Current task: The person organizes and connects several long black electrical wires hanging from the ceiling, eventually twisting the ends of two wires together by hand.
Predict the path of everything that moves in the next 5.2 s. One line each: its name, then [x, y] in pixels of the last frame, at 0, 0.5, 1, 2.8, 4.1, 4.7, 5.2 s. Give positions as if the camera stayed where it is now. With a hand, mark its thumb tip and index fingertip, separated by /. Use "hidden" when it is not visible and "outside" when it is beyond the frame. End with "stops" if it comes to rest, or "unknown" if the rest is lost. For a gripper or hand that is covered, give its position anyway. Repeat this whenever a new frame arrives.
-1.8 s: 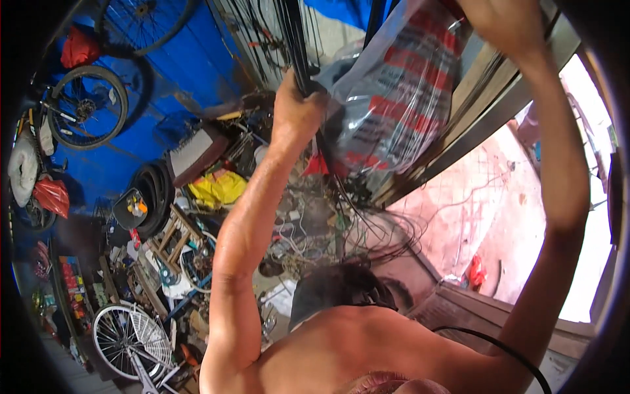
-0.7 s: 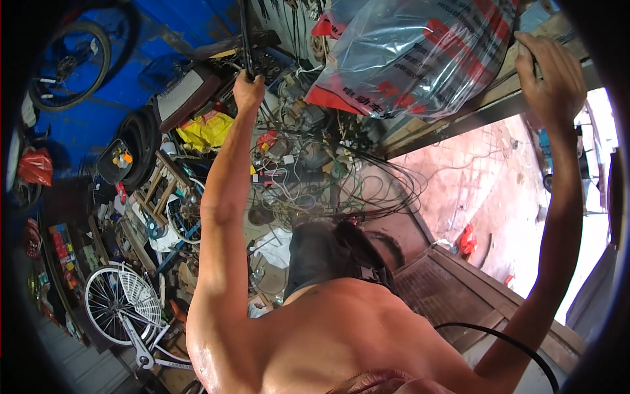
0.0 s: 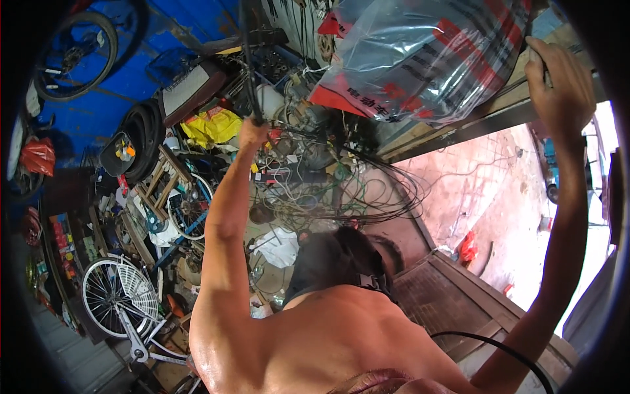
bundle of black cables with metal ends: [256, 111] [275, 147] [337, 153] [339, 191] [361, 282] [362, 260] [357, 271]
left hand: [269, 125]/[262, 121] [284, 146]/[286, 149] [332, 153]/[330, 157] [351, 190]/[354, 195] [221, 235]/[265, 219] [342, 243]/[354, 249] [309, 226]/[318, 225]

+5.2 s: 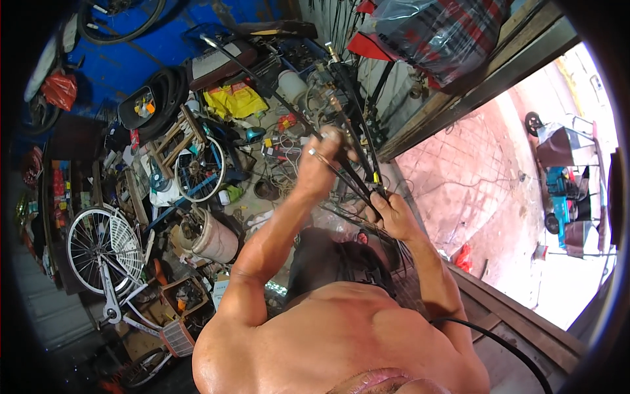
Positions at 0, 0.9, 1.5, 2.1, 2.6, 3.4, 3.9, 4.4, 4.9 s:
bundle of black cables with metal ends: [371, 195] [377, 195] [369, 193] [375, 202] [381, 202] [378, 198] [373, 204] [377, 202] [388, 215]
left hand: [335, 133]/[342, 140] [346, 174]/[356, 157] [353, 178]/[358, 181] [319, 154]/[340, 157] [341, 166]/[356, 161] [347, 183]/[347, 172] [337, 182]/[331, 167] [297, 160]/[304, 161] [204, 150]/[210, 146]
right hand: [373, 194]/[367, 212] [377, 187]/[367, 194] [369, 199]/[372, 203] [367, 215]/[377, 208] [372, 207]/[379, 197] [372, 195]/[374, 203] [365, 206]/[367, 208] [372, 208]/[373, 214] [381, 223]/[383, 235]

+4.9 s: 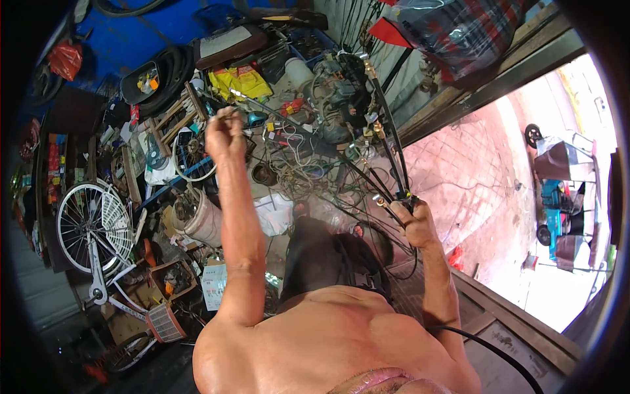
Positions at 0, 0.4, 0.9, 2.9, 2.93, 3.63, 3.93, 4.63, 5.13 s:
bundle of black cables with metal ends: [399, 196] [405, 209] [393, 196] [365, 253] [366, 254] [389, 229] [382, 224] [369, 218] [382, 210]
left hand: [210, 120]/[217, 116] [133, 147]/[138, 142] [371, 214]/[369, 191] [250, 151]/[261, 157] [254, 153]/[265, 162] [373, 203]/[369, 216] [370, 216]/[370, 220] [350, 211]/[346, 184] [335, 180]/[348, 178]
right hand: [391, 204]/[392, 216] [398, 215]/[397, 223] [387, 204]/[385, 209] [369, 259]/[371, 257] [370, 260]/[372, 259] [379, 235]/[375, 229] [371, 230]/[369, 228] [357, 226]/[354, 230] [369, 216]/[365, 205]

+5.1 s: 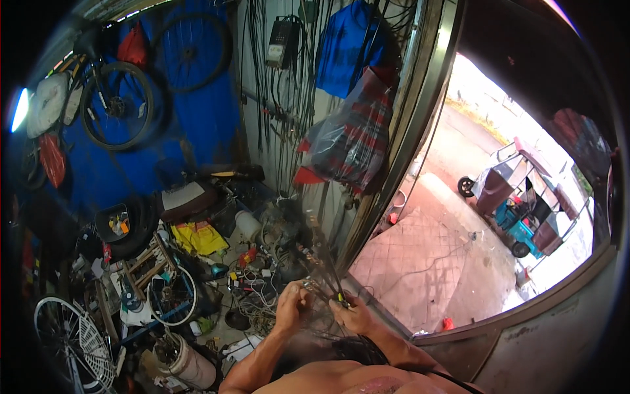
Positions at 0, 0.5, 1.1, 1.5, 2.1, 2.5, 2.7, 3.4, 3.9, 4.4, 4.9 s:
bundle of black cables with metal ends: [338, 297] [332, 297] [324, 302] [347, 294] [326, 317] [334, 317] [340, 306] [335, 307] [335, 300] [348, 304] [351, 307]
left hand: [297, 287]/[306, 284] [309, 299]/[312, 297] [296, 308]/[297, 303] [313, 302]/[312, 304] [308, 317]/[305, 312] [309, 305]/[311, 307] [318, 304]/[319, 307] [317, 305]/[317, 305] [319, 303]/[317, 306] [329, 298]/[322, 299] [341, 303]/[336, 302]
right hand: [330, 304]/[325, 299] [328, 301]/[321, 304] [323, 309]/[319, 314] [336, 296]/[331, 305] [325, 325]/[324, 333] [331, 322]/[327, 328] [333, 309]/[329, 315] [340, 312]/[347, 308] [333, 301]/[335, 299] [338, 306]/[344, 300] [351, 315]/[356, 305]

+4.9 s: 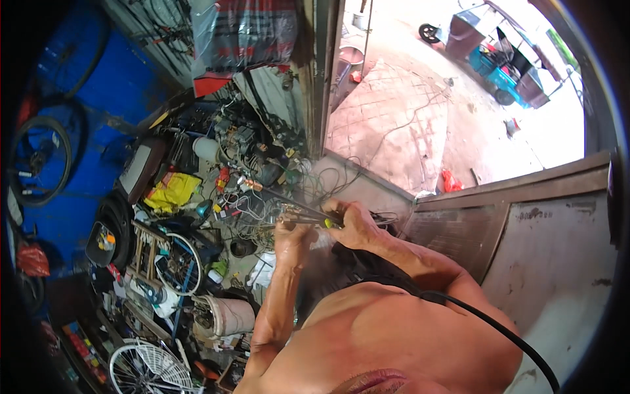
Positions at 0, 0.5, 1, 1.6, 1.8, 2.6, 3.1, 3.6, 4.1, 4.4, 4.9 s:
bundle of black cables with metal ends: [323, 220] [357, 205] [385, 197] [402, 193] [398, 192] [387, 193] [388, 196] [390, 194] [385, 197] [387, 200] [397, 190]
left hand: [308, 219]/[304, 218] [335, 204]/[337, 196] [367, 205]/[366, 202] [389, 195]/[391, 188] [396, 200]/[393, 194] [370, 200]/[370, 197] [375, 206]/[376, 207] [374, 199]/[378, 197] [370, 201]/[371, 196] [381, 215]/[380, 205] [392, 209]/[391, 205]
right hand: [326, 228]/[328, 215] [361, 213]/[364, 201] [395, 205]/[400, 195] [403, 201]/[403, 192] [399, 201]/[397, 195] [388, 202]/[395, 197] [389, 206]/[390, 198] [391, 204]/[391, 197] [387, 207]/[386, 199] [390, 210]/[388, 205] [403, 203]/[405, 207]

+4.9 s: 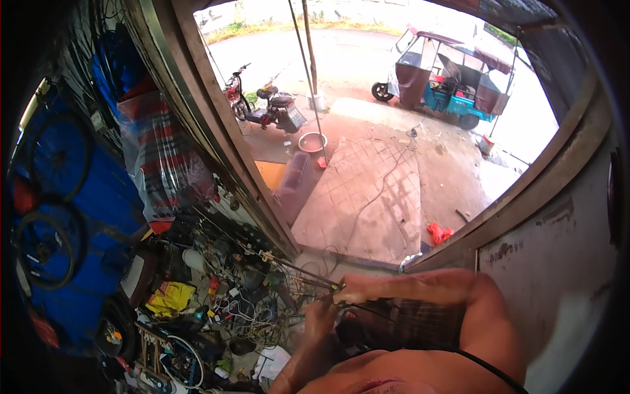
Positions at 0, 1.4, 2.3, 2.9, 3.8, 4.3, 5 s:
bundle of black cables with metal ends: [333, 288] [336, 306] [345, 288] [351, 322] [347, 275] [315, 270] [302, 301]
left hand: [334, 305]/[334, 300] [330, 320]/[330, 312] [302, 297]/[307, 300] [315, 329]/[312, 337] [339, 293]/[339, 287] [286, 263]/[281, 255] [206, 273]/[180, 251]
right hand: [334, 301]/[344, 301] [340, 316]/[344, 315] [343, 293]/[352, 294] [356, 329]/[355, 332] [337, 279]/[334, 280] [323, 278]/[318, 278] [306, 290]/[291, 285]

